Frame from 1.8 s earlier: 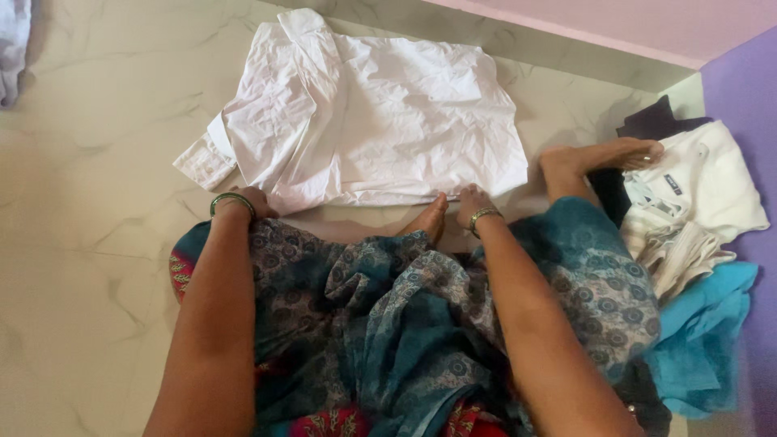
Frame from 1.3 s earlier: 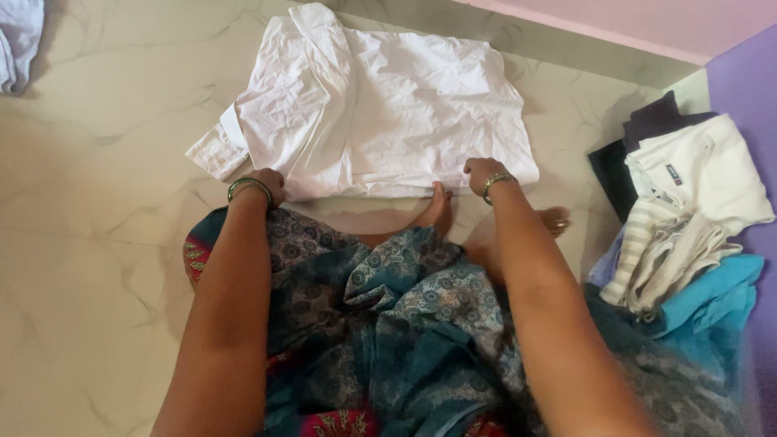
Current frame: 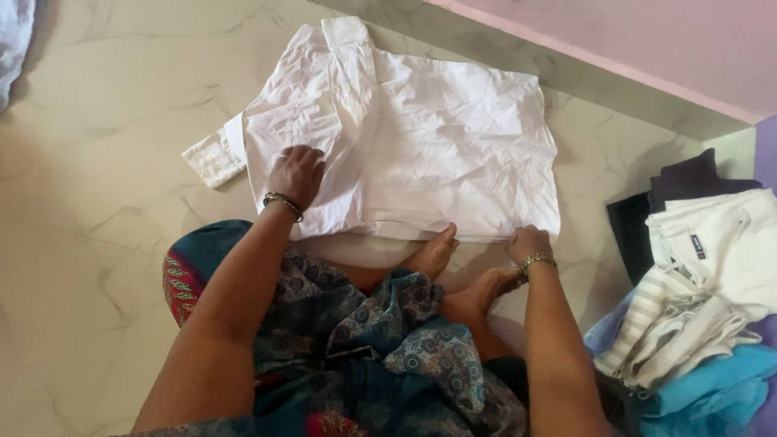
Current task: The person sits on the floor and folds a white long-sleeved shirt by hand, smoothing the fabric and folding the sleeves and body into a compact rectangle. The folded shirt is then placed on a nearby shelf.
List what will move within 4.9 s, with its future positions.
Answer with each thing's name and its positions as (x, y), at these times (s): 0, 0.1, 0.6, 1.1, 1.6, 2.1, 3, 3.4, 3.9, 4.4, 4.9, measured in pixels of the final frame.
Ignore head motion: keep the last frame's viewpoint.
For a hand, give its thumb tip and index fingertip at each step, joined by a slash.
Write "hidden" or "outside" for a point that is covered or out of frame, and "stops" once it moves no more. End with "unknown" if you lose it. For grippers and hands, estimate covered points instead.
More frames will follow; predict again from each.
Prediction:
left hand: (322, 165)/(321, 156) (328, 179)/(325, 153) (297, 175)/(290, 146) (308, 157)/(300, 155) (323, 207)/(303, 196) (299, 218)/(290, 207) (294, 175)/(284, 166) (281, 164)/(269, 173) (276, 135)/(266, 132) (290, 165)/(268, 133) (269, 145)/(261, 146)
right hand: (510, 243)/(515, 243) (510, 241)/(514, 242) (517, 240)/(519, 235) (515, 246)/(519, 233) (537, 255)/(531, 241) (540, 244)/(540, 237) (558, 233)/(558, 229) (569, 240)/(567, 236) (575, 193)/(566, 190) (504, 212)/(517, 189) (531, 215)/(558, 215)

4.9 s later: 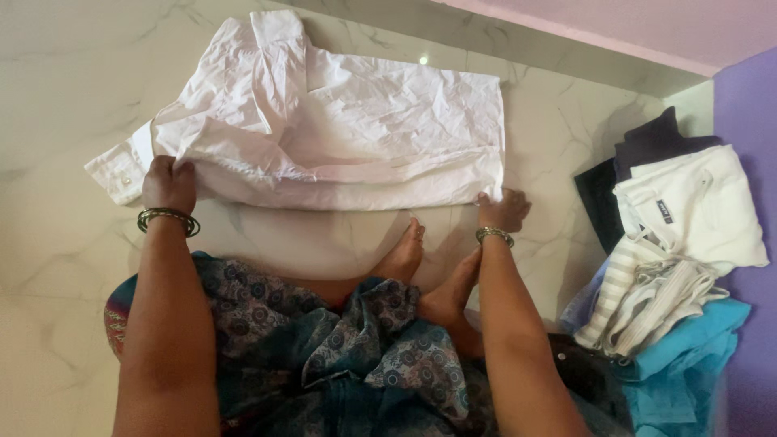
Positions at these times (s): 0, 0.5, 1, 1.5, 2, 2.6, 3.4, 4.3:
white long-sleeved shirt: (325, 131) (323, 133) (323, 145) (324, 150) (326, 158) (327, 154) (329, 154) (327, 164)
left hand: (186, 163)/(177, 165) (180, 177)/(178, 179) (196, 176)/(181, 184) (194, 190)/(182, 193) (177, 197)/(172, 189) (247, 160)/(245, 163) (271, 114)/(267, 101) (250, 200)/(262, 200)
right hand: (484, 194)/(510, 190) (523, 183)/(526, 177) (492, 201)/(495, 186) (437, 204)/(461, 176) (454, 209)/(484, 188) (473, 214)/(480, 196) (468, 215)/(476, 195) (284, 218)/(310, 172)

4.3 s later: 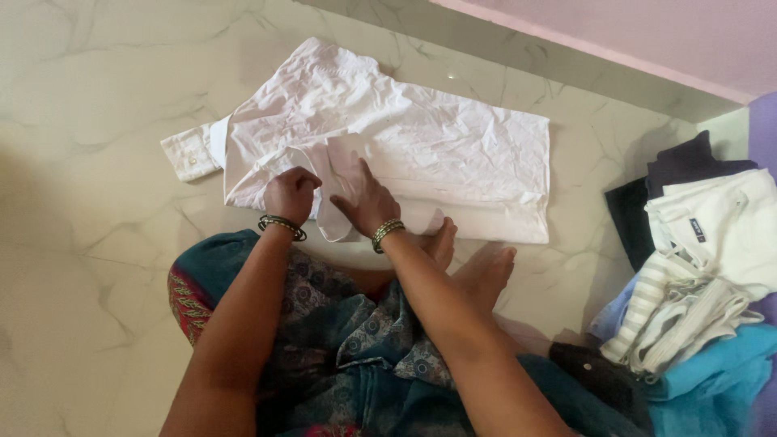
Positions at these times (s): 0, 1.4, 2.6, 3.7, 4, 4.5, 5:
white long-sleeved shirt: (379, 155) (378, 154) (373, 149) (357, 167) stops
left hand: (308, 183)/(317, 184) (282, 159)/(290, 156) (275, 182)/(268, 170) (237, 238)/(319, 214) (200, 290)/(297, 261) (220, 353)/(325, 327) (204, 100)/(224, 90)
right hand: (336, 201)/(363, 161) (518, 216)/(524, 214) (474, 231)/(478, 201) (549, 219)/(566, 189) (515, 298)/(538, 242) (445, 384)/(441, 302) (445, 247)/(442, 220)

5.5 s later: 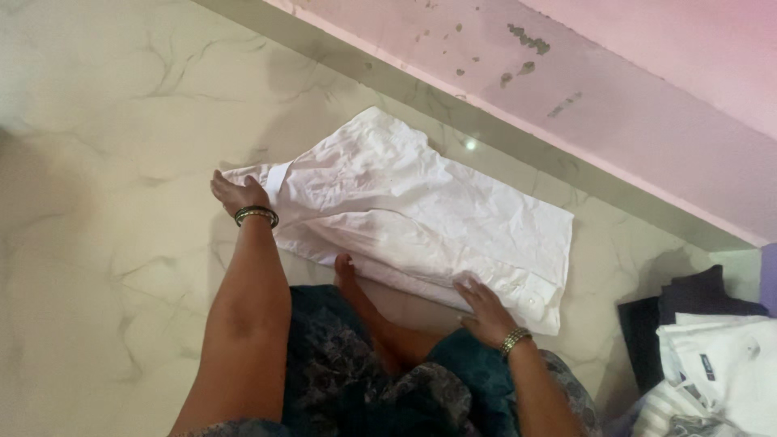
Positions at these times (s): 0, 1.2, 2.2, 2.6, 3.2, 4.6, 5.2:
white long-sleeved shirt: (413, 225) (415, 234) (435, 233) (419, 236) (422, 226) (406, 246) (403, 247)
right hand: (460, 319)/(456, 283) (447, 318)/(449, 290) (402, 288)/(418, 246) (495, 232)/(484, 235) (447, 247)/(444, 228) (567, 312)/(560, 297) (420, 260)/(435, 234)

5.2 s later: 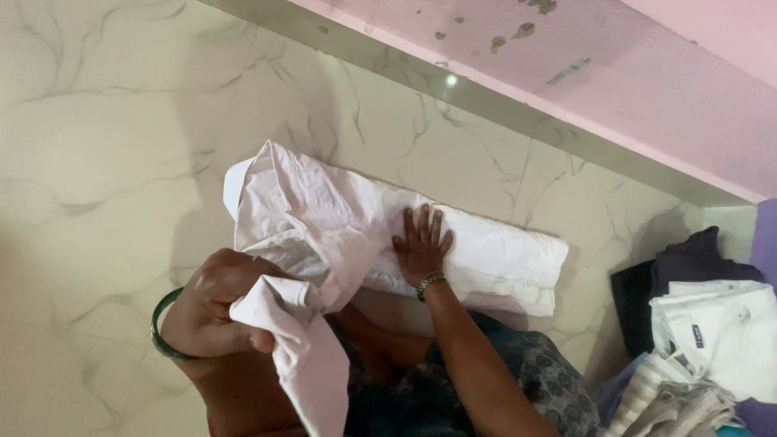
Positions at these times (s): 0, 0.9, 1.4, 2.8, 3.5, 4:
white long-sleeved shirt: (382, 239) (395, 243) (415, 242) (412, 234) (417, 232) (399, 229)
left hand: (263, 342)/(288, 304) (339, 294)/(331, 287) (393, 258)/(407, 207) (335, 201)/(334, 195) (325, 191)/(330, 189) (326, 191)/(331, 191)
right hand: (398, 236)/(412, 207) (461, 223)/(470, 195) (493, 279)/(491, 245) (602, 282)/(596, 260) (629, 282)/(618, 267) (534, 257)/(536, 238)

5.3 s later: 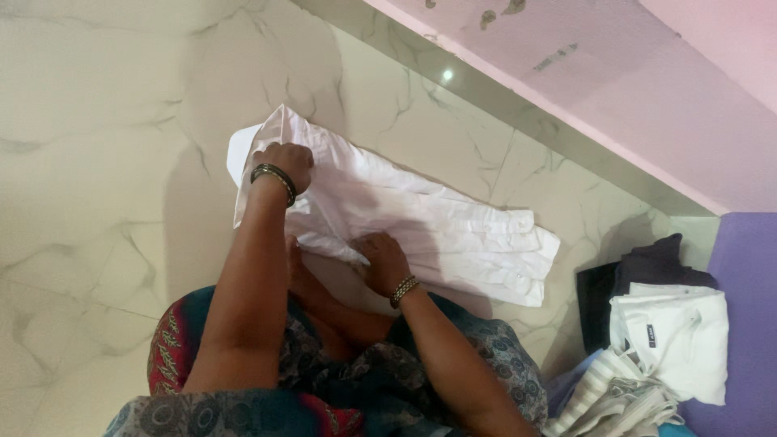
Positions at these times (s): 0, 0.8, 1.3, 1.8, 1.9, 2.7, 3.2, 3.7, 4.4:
white long-sleeved shirt: (386, 216) (384, 209) (349, 193) (353, 194) (354, 194) (352, 195) (350, 193) stops
left hand: (301, 165)/(310, 163) (365, 203)/(356, 162) (334, 173)/(317, 131) (302, 142)/(289, 126) (269, 129)/(259, 124) (236, 179)/(225, 175) (230, 127)/(214, 124) (232, 140)/(220, 137) (253, 114)/(227, 109)
right hand: (360, 259)/(355, 245) (354, 250)/(372, 208) (415, 220)/(438, 200) stops

